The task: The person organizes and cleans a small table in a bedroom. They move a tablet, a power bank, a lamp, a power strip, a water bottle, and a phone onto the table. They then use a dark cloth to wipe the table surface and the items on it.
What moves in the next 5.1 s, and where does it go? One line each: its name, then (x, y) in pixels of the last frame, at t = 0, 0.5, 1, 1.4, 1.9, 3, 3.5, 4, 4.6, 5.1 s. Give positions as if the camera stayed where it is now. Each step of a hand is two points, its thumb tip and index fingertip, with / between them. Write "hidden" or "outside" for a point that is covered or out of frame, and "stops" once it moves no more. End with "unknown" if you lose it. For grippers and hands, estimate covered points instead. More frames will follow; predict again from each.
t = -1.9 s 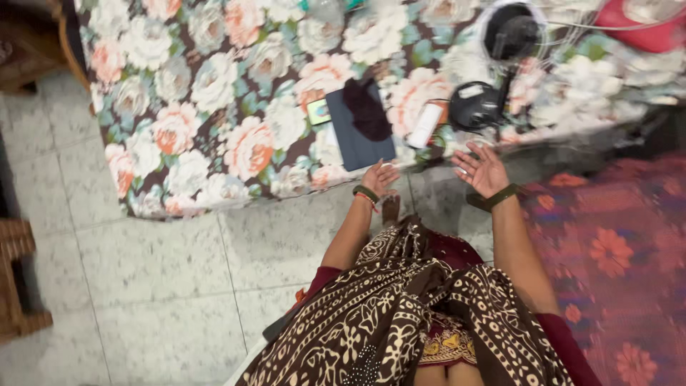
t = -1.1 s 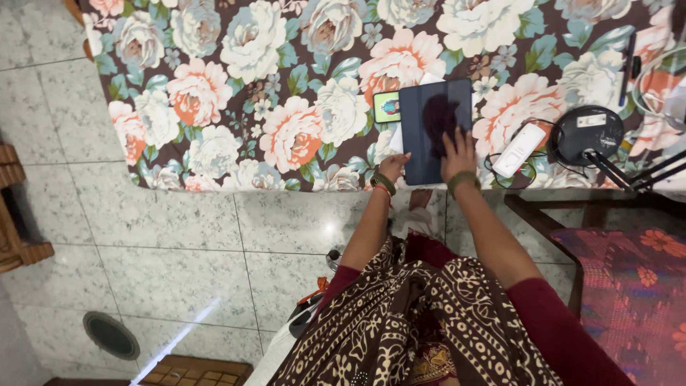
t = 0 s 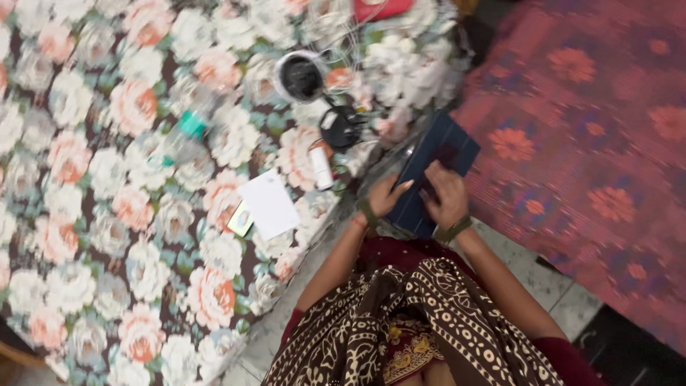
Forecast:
tablet with dark blue folio cover: (434, 174) (520, 118) (535, 98) (532, 100) (532, 100) (529, 103) (533, 118) (522, 126) (521, 135) (504, 138)
dark maroon cloth: (445, 163) (494, 108) (511, 90) (464, 90) (574, 51) (631, 115) (674, 65) (494, 87) (467, 106) (584, 118)
left hand: (410, 183)/(402, 182) (458, 95)/(449, 112) (460, 103)/(442, 98) (464, 144)/(447, 99) (477, 146)/(454, 99) (481, 106)/(463, 91) (533, 212)/(533, 200) (526, 216)/(523, 209) (524, 225)/(524, 213) (509, 224)/(504, 212)
right hand: (424, 193)/(429, 170) (465, 147)/(479, 114) (527, 95)/(521, 80) (462, 125)/(460, 101) (545, 91)/(558, 56) (633, 124)/(650, 106) (666, 77)/(679, 55) (498, 137)/(485, 112) (461, 156)/(447, 139) (548, 138)/(567, 121)

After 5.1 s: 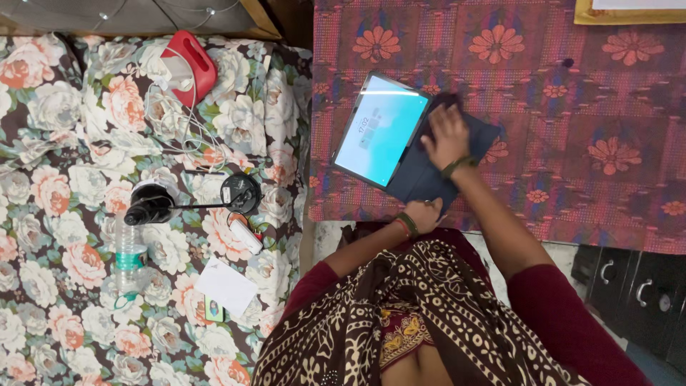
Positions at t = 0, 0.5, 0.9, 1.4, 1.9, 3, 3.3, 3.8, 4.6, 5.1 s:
tablet with dark blue folio cover: (402, 142) (395, 140) (394, 137) (406, 137) (408, 134) (402, 127) (396, 125) (385, 138) (461, 48) outside
dark maroon cloth: (442, 109) (442, 102) (476, 105) (377, 99) (355, 110) (472, 96) (496, 78) (342, 128) (515, 85) (515, 85)
left hand: (443, 215)/(435, 206) (441, 215)/(436, 211) (441, 214)/(437, 211) (444, 215)/(441, 207) (439, 198)/(434, 209) (374, 149)/(360, 132) (377, 156)/(388, 143) (360, 177)/(358, 158) (426, 68)/(422, 67) outside
right hand: (425, 137)/(433, 114) (421, 139)/(419, 116) (461, 138)/(449, 123) (395, 119)/(376, 102) (373, 123)/(359, 124) (483, 87)/(481, 78) (515, 76)/(509, 59) (361, 152)/(341, 142) (518, 107)/(544, 90) (516, 103)/(548, 87)

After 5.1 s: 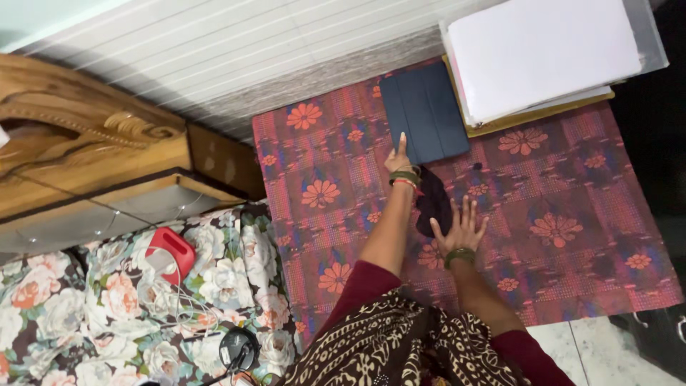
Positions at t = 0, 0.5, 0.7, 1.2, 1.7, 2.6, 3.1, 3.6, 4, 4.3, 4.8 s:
tablet with dark blue folio cover: (424, 114) (430, 99) (442, 105) stops
dark maroon cloth: (433, 204) (433, 204) (433, 204) (433, 204) (437, 237) (324, 379) (320, 377) outside (336, 363) (399, 305) (467, 261)
white sheet of paper: outside outside outside outside outside outside outside outside outside outside (430, 251)
white power bank: outside outside outside outside outside outside outside outside outside (316, 343) (340, 348)
left hand: (402, 132)/(407, 138) (408, 117)/(400, 121) (414, 121)/(399, 115) (368, 195)/(366, 194) (323, 336)/(330, 336) outside outside outside outside (308, 351)/(309, 340) (414, 235)/(412, 224)
right hand: (433, 219)/(456, 198) (433, 216)/(454, 193) (433, 216)/(455, 194) (421, 208)/(443, 187) (417, 253)/(435, 230) outside/(299, 365) (295, 382)/(305, 354) outside/(287, 380) (310, 352)/(315, 339) (380, 292)/(380, 278) (466, 223)/(474, 221)

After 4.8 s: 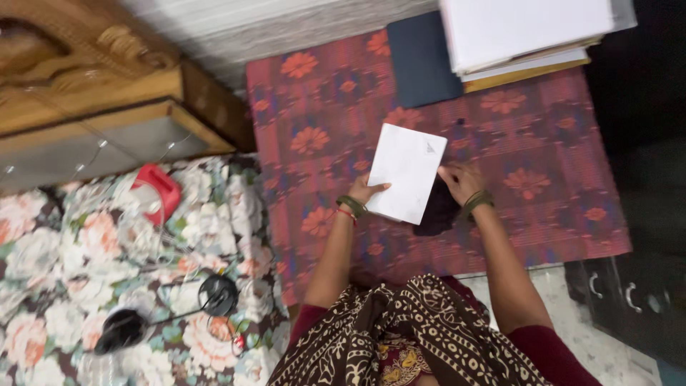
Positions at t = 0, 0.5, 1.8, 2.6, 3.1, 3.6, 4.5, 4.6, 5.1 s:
dark maroon cloth: (438, 210) (458, 197) (438, 193) (289, 252) (259, 275) (317, 220) (365, 149) stops
white sheet of paper: (405, 173) (540, 101) hidden hidden hidden hidden hidden hidden hidden
white power bank: (361, 206) (409, 166) stops
black desk lamp: (171, 316) (171, 316) (171, 316) (171, 316) (198, 321) (226, 235) (390, 106) stops
left hand: (389, 185)/(387, 177) (459, 59)/(462, 74) (364, 144)/(367, 145) (253, 307)/(252, 314) (233, 314)/(246, 312) (246, 247)/(251, 240) (378, 119)/(366, 113) stops
right hand: (439, 172)/(446, 173) (529, 130)/(525, 126) (436, 205)/(435, 174) (289, 241)/(284, 235) (257, 265)/(255, 256) (322, 203)/(325, 198) (357, 128)/(356, 111) (361, 133)/(360, 121) (357, 124)/(352, 116)

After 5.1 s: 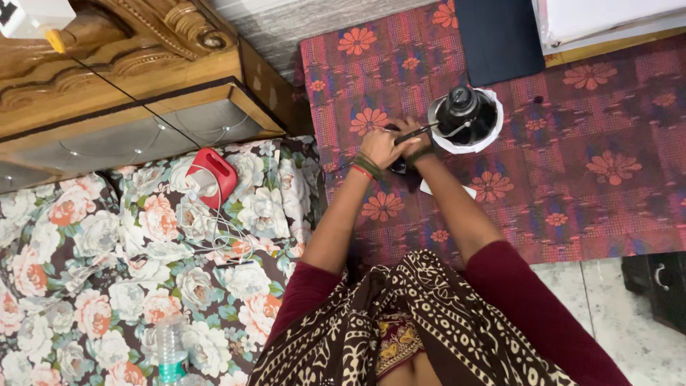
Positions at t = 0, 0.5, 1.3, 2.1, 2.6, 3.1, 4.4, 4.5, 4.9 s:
dark maroon cloth: (405, 167) (403, 173) (398, 169) (403, 194) (400, 156) (430, 129) (418, 169) (458, 145) (495, 91)
black desk lamp: (433, 127) (434, 123) (433, 126) (440, 124) (445, 106) (452, 103) (450, 99) (448, 101) (455, 93)
left hand: (416, 141)/(404, 136) (416, 137)/(401, 134) (415, 141)/(402, 134) (357, 117)/(382, 126) (379, 140)/(398, 134) (399, 153)/(404, 139) (397, 158)/(400, 145) (409, 149)/(405, 130) (468, 101)/(446, 68)
right hand: (395, 139)/(389, 131) (412, 170)/(412, 152) (397, 152)/(389, 144) (410, 183)/(407, 171) (402, 146)/(405, 137) (442, 121)/(440, 119) (434, 167)/(418, 148) (486, 132)/(487, 113) (493, 108)/(517, 84)

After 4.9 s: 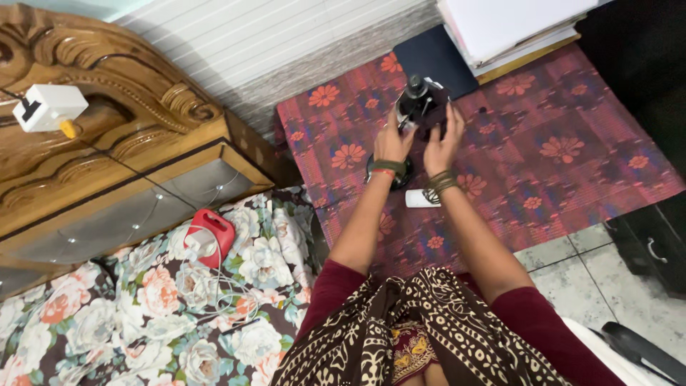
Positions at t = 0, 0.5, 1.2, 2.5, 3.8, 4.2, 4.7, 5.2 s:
dark maroon cloth: (433, 110) (404, 108) (451, 115) (407, 159) (457, 171) stops
black desk lamp: (408, 123) (420, 141) (411, 141) (413, 135) (405, 130) (403, 137) (424, 74) (453, 15)
left hand: (417, 123)/(394, 102) (426, 139)/(411, 129) (421, 138)/(405, 121) (404, 137)/(405, 129) (398, 127)/(402, 124) (353, 178)/(359, 165) (398, 141)/(362, 116) (421, 60)/(406, 60)
right hand: (438, 125)/(449, 104) (405, 95)/(393, 102) (452, 121)/(457, 95) (417, 137)/(407, 132) (423, 164)/(431, 151) (385, 147)/(397, 126) (416, 67)/(435, 41) outside

